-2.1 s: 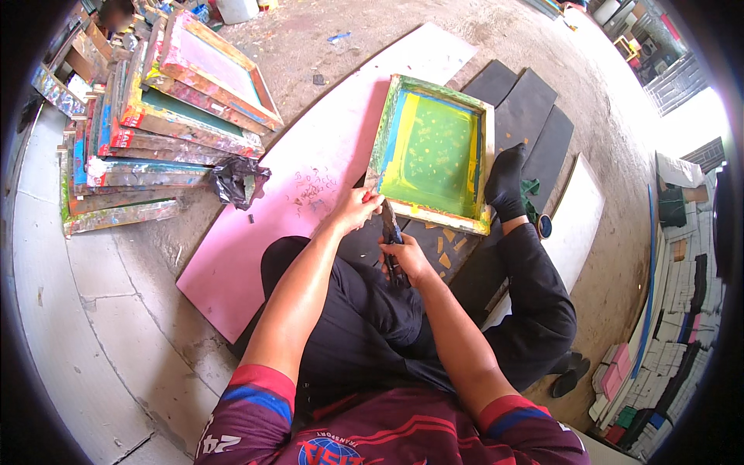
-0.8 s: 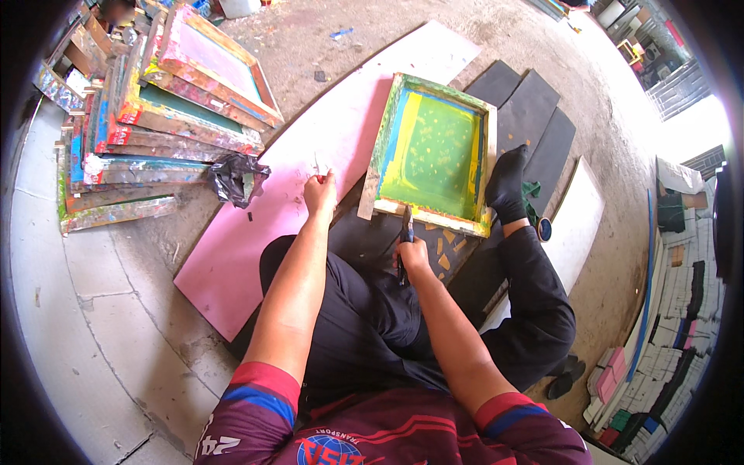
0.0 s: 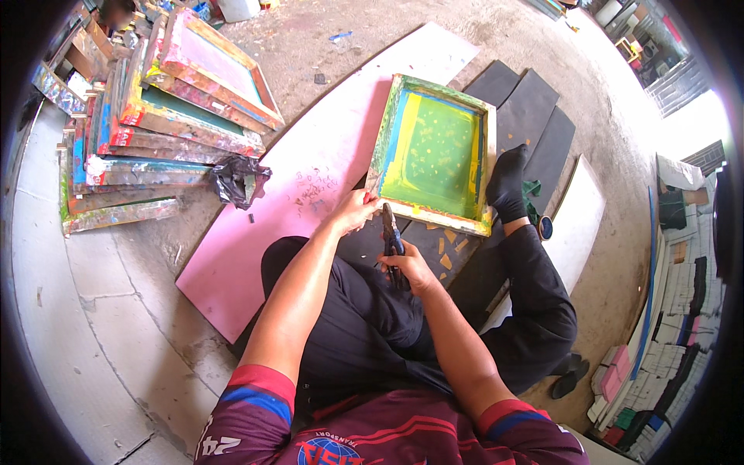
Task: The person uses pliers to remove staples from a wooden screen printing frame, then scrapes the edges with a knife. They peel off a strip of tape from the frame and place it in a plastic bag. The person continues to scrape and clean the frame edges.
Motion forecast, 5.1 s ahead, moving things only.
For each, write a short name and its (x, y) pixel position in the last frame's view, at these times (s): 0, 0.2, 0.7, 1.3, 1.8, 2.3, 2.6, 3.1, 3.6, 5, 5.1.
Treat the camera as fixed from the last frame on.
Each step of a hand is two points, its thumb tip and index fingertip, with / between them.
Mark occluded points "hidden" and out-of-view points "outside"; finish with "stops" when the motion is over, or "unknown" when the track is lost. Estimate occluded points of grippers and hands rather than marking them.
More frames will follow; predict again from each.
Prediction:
thin red-handled knife: (370, 196) (359, 181) (319, 179) (315, 181) (310, 180) (346, 178) (365, 191) (319, 180) (309, 179) (364, 195) (364, 195)
left hand: (381, 200)/(377, 205) (366, 187)/(363, 195) (327, 177)/(329, 188) (321, 180)/(316, 188) (319, 178)/(316, 187) (362, 181)/(361, 185) (378, 194)/(375, 202) (332, 176)/(331, 188) (318, 175)/(317, 187) (378, 199)/(377, 204) (378, 198)/(376, 203)
right hand: (384, 257)/(382, 243) (388, 252)/(387, 246) (389, 249)/(392, 249) (391, 249)/(394, 245) (388, 255)/(388, 245) (390, 257)/(385, 246) (383, 251)/(377, 242) (392, 245)/(392, 243) (387, 238)/(387, 239) (381, 254)/(375, 248) (380, 252)/(376, 247)

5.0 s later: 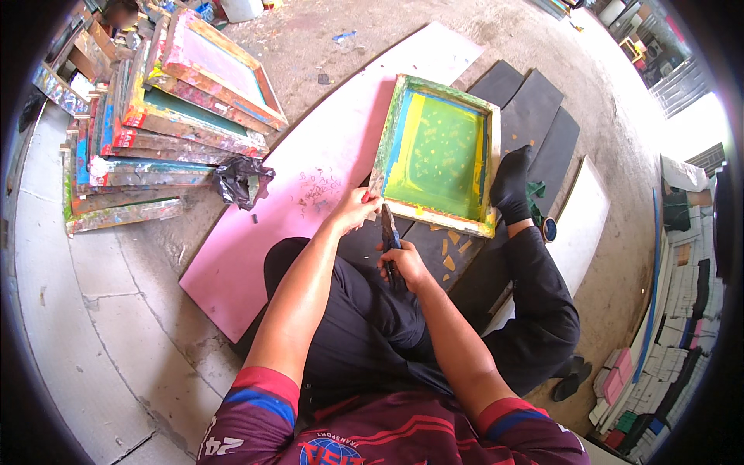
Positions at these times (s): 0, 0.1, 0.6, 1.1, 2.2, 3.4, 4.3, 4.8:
thin red-handled knife: (367, 195) (367, 195) (315, 182) (319, 180) (368, 191) (329, 179) (362, 184) (340, 182)
left hand: (382, 200)/(380, 204) (382, 198)/(379, 204) (327, 178)/(328, 188) (330, 182)/(331, 188) (377, 197)/(375, 201) (337, 181)/(332, 187) (373, 190)/(369, 196) (350, 180)/(343, 188)
right hand: (384, 255)/(379, 249) (384, 253)/(379, 248) (386, 250)/(387, 250) (379, 244)/(380, 246) (380, 252)/(375, 246) (370, 238)/(370, 242) (383, 251)/(375, 246) (381, 240)/(380, 238)

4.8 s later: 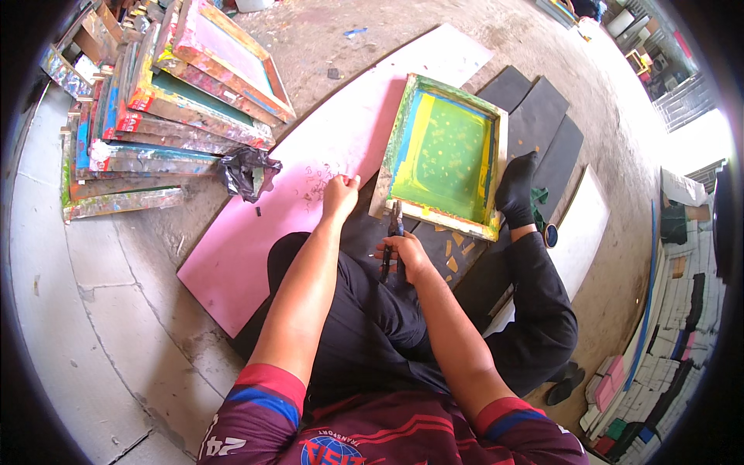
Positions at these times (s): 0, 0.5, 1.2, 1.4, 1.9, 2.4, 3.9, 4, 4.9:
black-handled pliers: (394, 232) (393, 228) (393, 228) (394, 228) (395, 231) (398, 235) (410, 234) (409, 234) (409, 226)
thin red-handled knife: (346, 178) (325, 176) (332, 174) (334, 173) (336, 177) (347, 176) (360, 182) (360, 182) (372, 182)
left hand: (357, 177)/(349, 185) (333, 172)/(327, 185) unknown
right hand: (386, 238)/(385, 236) (384, 230)/(383, 233) (383, 229)/(383, 231) (385, 235)/(384, 234) (385, 243)/(382, 230) (390, 244)/(388, 244) (402, 246)/(406, 248) (403, 245)/(408, 247) (412, 235)/(415, 234)

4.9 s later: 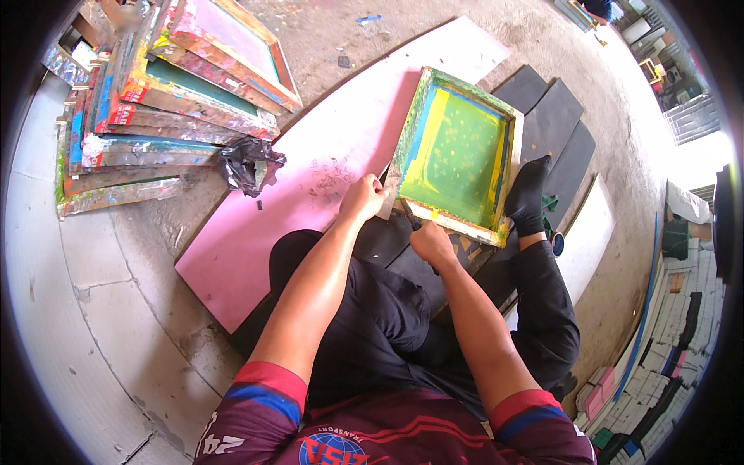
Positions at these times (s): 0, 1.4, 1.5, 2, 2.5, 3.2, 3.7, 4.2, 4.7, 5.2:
black-handled pliers: (416, 227) (438, 260) (443, 256) (429, 249) (431, 252) stops
thin red-handled knife: (380, 178) (369, 193) (365, 190) (324, 179) (332, 165) (297, 158) (295, 155) (299, 158) (282, 150) (270, 150)
left hand: (387, 192)/(374, 192) (387, 194)/(383, 205) (381, 192)/(376, 206) (333, 188)/(324, 186) (335, 173)/(329, 173) (306, 155)/(304, 169) (305, 152)/(301, 168) (309, 154)/(302, 170) (294, 142)/(288, 157) (281, 138)/(281, 153)
right hand: (419, 235)/(422, 234) (425, 266)/(431, 255) (430, 263)/(440, 256) (421, 261)/(438, 246) (379, 221)/(380, 201) (312, 236)/(312, 205) (324, 229)/(336, 197) (332, 199)/(361, 176) (309, 202)/(302, 191) (313, 184)/(332, 159)

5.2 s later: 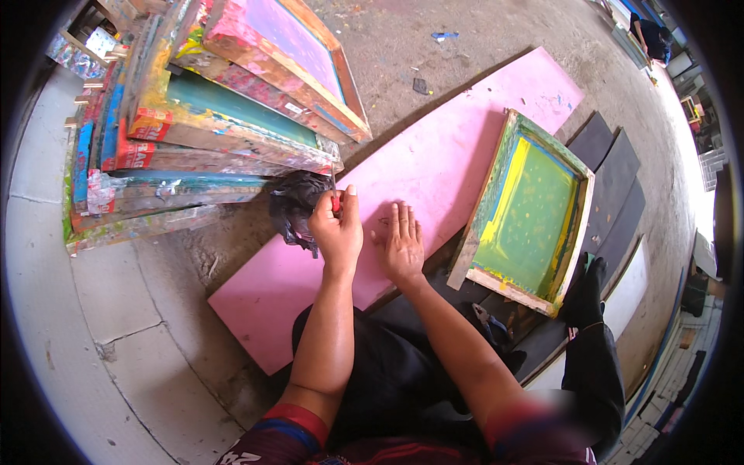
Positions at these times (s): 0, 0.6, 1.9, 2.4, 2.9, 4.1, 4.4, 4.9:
thin red-handled knife: (336, 199) (306, 220) (312, 238) (309, 243) (313, 242) (304, 243) (304, 239) (304, 235)
black plastic bag: (299, 207) (308, 200) (314, 201) stops
left hand: (351, 187)/(348, 204) (322, 208)/(323, 223) (333, 223)/(323, 229) (328, 228)/(322, 235) (333, 232)/(328, 228) (325, 233)/(314, 223) (327, 231)/(315, 219) (327, 227)/(317, 219)
right hand: (375, 231)/(398, 204) (383, 230)/(394, 204) (384, 232)/(404, 213) (402, 222)/(406, 220) (360, 209)/(362, 213) (352, 219)/(343, 211) (378, 230)/(383, 207) (395, 270)/(408, 241)

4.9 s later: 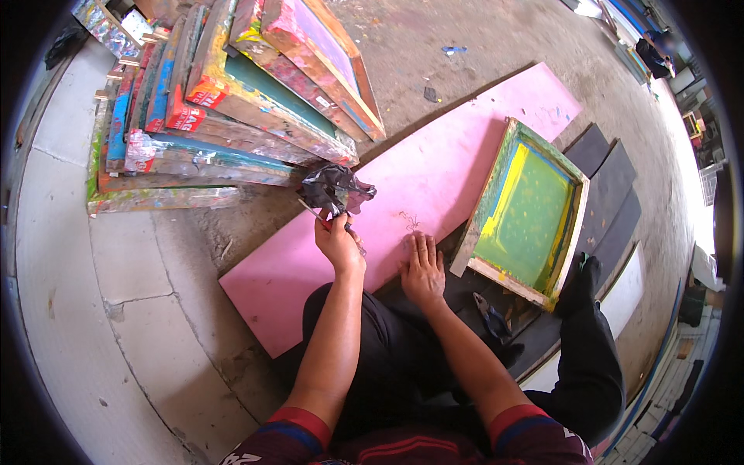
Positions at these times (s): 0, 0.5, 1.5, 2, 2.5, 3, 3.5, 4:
right hand: (402, 261)/(415, 234) (404, 246)/(418, 224) (401, 229)/(403, 213) (413, 228)/(414, 215) (405, 222)/(409, 218) (383, 213)/(387, 213) (346, 196)/(342, 189) (406, 237)/(422, 216)

